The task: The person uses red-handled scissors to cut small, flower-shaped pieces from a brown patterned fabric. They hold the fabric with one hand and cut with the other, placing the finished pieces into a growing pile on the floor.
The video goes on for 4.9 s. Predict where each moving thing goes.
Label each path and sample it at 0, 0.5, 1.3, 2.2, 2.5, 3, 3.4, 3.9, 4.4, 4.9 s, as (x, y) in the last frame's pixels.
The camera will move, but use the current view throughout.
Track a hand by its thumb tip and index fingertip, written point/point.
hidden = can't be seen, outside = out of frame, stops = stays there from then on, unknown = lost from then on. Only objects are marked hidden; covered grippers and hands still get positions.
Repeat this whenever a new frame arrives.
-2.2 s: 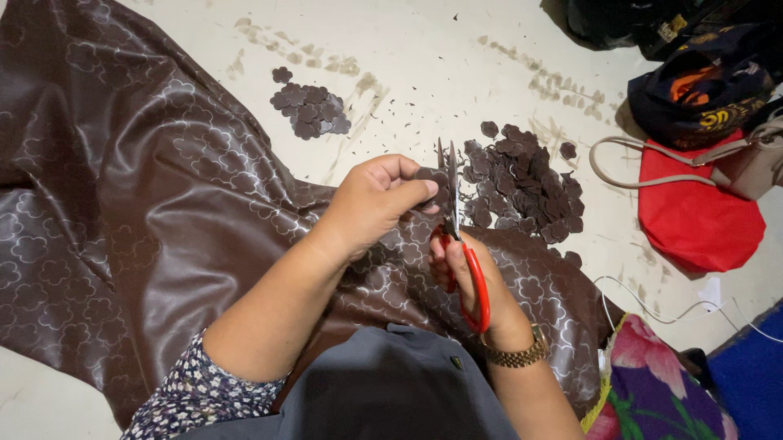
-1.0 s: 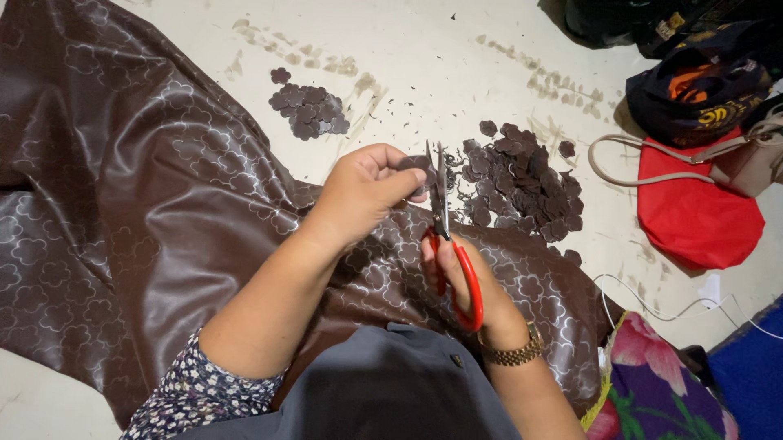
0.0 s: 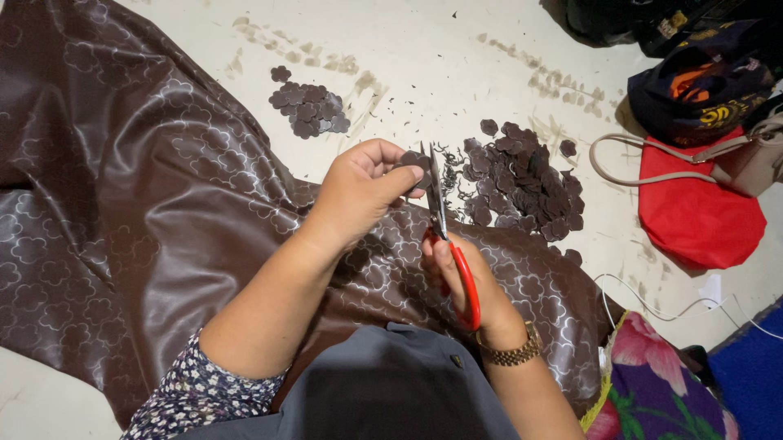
brown flower-shaped fabric piece: (415, 170) (416, 179) (412, 175) (422, 181) (428, 186) (437, 195) (440, 193) (433, 188) (423, 180) (416, 179)
left hand: (415, 172)/(414, 167) (421, 188)/(419, 165) (414, 180)/(401, 156) (425, 188)/(416, 168) (432, 192)/(423, 184) (440, 198)/(434, 200) (439, 197)/(430, 205) (435, 191)/(429, 193) (423, 183)/(425, 180) (423, 177)/(422, 184)
right hand: (438, 242)/(429, 263) (439, 249)/(425, 264) (439, 246)/(428, 264) (435, 252)/(419, 257) (445, 250)/(420, 255) (453, 249)/(420, 241) (453, 240)/(428, 252) (449, 237)/(431, 255) (444, 238)/(432, 256) (436, 245)/(418, 256)

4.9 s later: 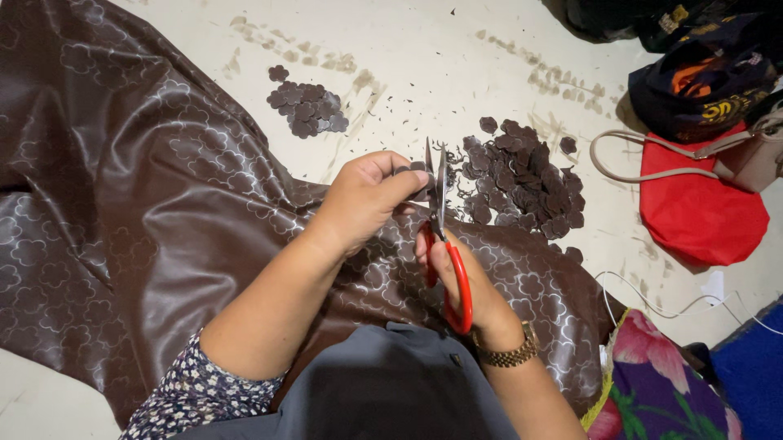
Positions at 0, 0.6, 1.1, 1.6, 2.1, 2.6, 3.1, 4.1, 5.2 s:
left hand: (421, 176)/(421, 183) (423, 175)/(421, 181) (425, 179)/(425, 186) (422, 180)/(429, 171) (422, 185)/(414, 165) (423, 184)/(409, 165) (420, 181)/(407, 161) (411, 186)/(399, 162) (425, 192)/(420, 183)

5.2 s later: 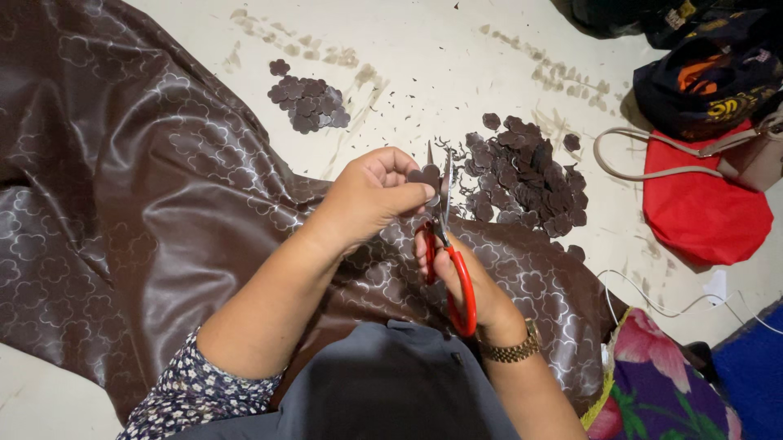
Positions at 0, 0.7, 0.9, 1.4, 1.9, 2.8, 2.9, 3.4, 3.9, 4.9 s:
red-handled scissors: (440, 232) (446, 230) (445, 229) (448, 226) (451, 225) (443, 231) (443, 229) (453, 219) (451, 211) (455, 211)
brown flower-shaped fabric piece: (425, 182) (429, 189) (430, 187) (437, 192) (438, 189) (418, 188) (417, 188) (413, 173) (423, 179) (352, 148)
left hand: (427, 189)/(422, 180) (433, 193)/(432, 194) (433, 192)/(431, 192) (440, 194)/(437, 194) (442, 190)/(438, 193) (420, 188)/(418, 189) (420, 187)/(415, 188) (408, 178)/(417, 177) (414, 176)/(422, 185) (362, 173)/(344, 143)
right hand: (440, 257)/(418, 256) (452, 250)/(425, 260) (450, 246)/(428, 259) (451, 246)/(425, 254) (450, 237)/(429, 253) (441, 241)/(432, 263) (439, 240)/(432, 261) (449, 226)/(436, 249) (440, 215)/(436, 239) (433, 209)/(431, 234)

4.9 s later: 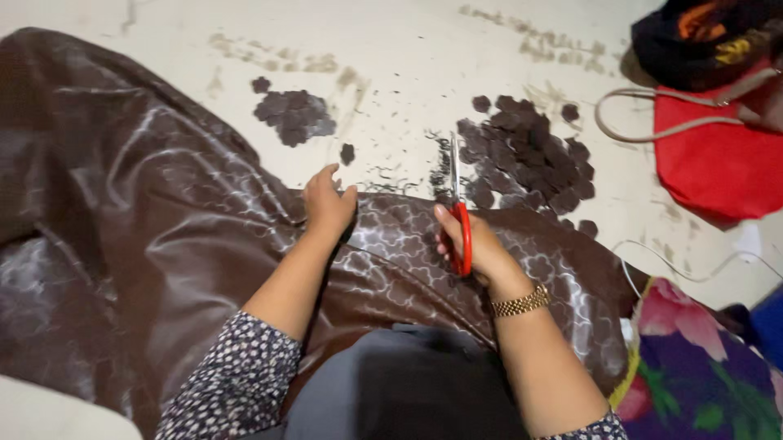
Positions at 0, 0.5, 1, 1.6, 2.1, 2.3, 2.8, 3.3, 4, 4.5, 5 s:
red-handled scissors: (458, 203) (589, 194) (568, 185) (564, 182) (562, 183) (560, 182) (549, 178) (536, 170) (506, 148) (485, 173) (478, 192)
brown flower-shaped fabric piece: (347, 154) (339, 154) (336, 150) (340, 145) (284, 138) stops
brown flower-shaped fabric piece: hidden hidden hidden hidden hidden hidden (477, 191) (469, 174) (455, 161) (440, 187) (432, 157)
brown flower-shaped fabric piece: hidden hidden hidden hidden hidden hidden hidden (463, 201) (422, 194) hidden hidden
left hand: (359, 178)/(338, 150) (413, 194)/(397, 190) (345, 153)/(326, 134) (355, 150)/(332, 137) (475, 190)/(465, 171) (488, 211)/(476, 182) (492, 192)/(482, 179) (467, 181)/(475, 172) (420, 174)/(434, 180) (414, 186)/(428, 183) (430, 157)/(432, 142)
right hand: (434, 205)/(437, 229) (569, 172)/(564, 186) (539, 175)/(537, 188) (535, 173)/(532, 188) (535, 172)/(531, 187) (532, 170)/(528, 185) (521, 166)/(519, 183) (486, 184)/(501, 183) (466, 164)/(485, 159) (455, 189)/(469, 183) (446, 210)/(456, 201)

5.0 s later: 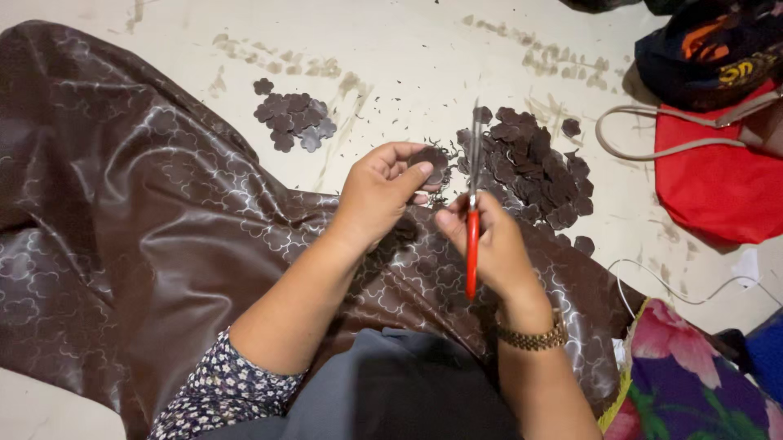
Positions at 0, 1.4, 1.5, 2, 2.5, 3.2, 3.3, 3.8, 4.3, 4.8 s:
red-handled scissors: (473, 202) (448, 216) (447, 216) (445, 222) (438, 225) (438, 223) (437, 223) (438, 221) (440, 222) (442, 226)
brown flower-shaped fabric piece: (428, 165) (426, 159) (425, 159) (414, 162) (408, 166) (412, 169) (413, 171) (415, 170) (421, 172) (425, 181)
left hand: (426, 165)/(429, 150) (429, 168)/(419, 141) (427, 167)/(418, 141) (417, 168)/(405, 136) (411, 175)/(397, 137) (416, 178)/(403, 143) (417, 179)/(405, 144) (417, 176)/(406, 148) (422, 178)/(413, 167) (426, 185)/(421, 183)
right hand: (441, 218)/(451, 210) (443, 228)/(433, 245) (445, 229)/(432, 246) (437, 233)/(431, 248) (427, 237)/(427, 252) (430, 233)/(426, 249) (427, 237)/(424, 247) (432, 231)/(425, 244) (433, 234)/(424, 243) (443, 247)/(412, 231)

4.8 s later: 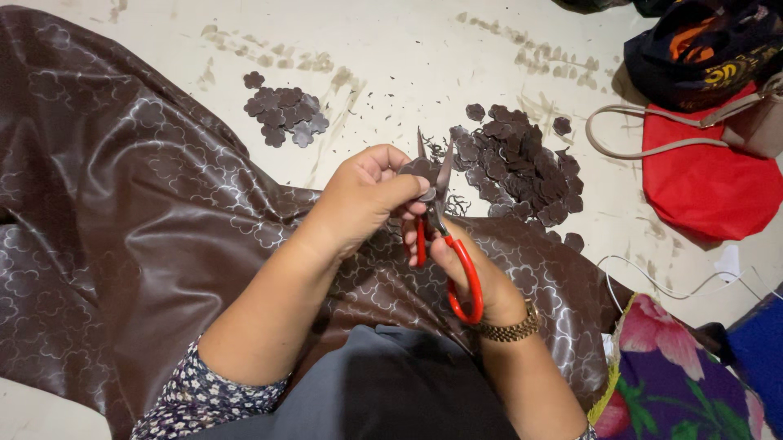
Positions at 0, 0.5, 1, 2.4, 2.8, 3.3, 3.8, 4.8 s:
brown flower-shaped fabric piece: (418, 177) (416, 177) (413, 176) (417, 175) (409, 166) stops
left hand: (420, 181)/(415, 179) (417, 181)/(416, 176) (414, 181)/(411, 178) (417, 175)/(416, 174) (408, 167)/(414, 173) stops
right hand: (437, 243)/(405, 228) (433, 243)/(409, 233) (430, 239)/(413, 240) (437, 221)/(425, 241) (424, 233)/(411, 243) (429, 229)/(414, 245) (433, 223)/(421, 245) (426, 226)/(414, 244)

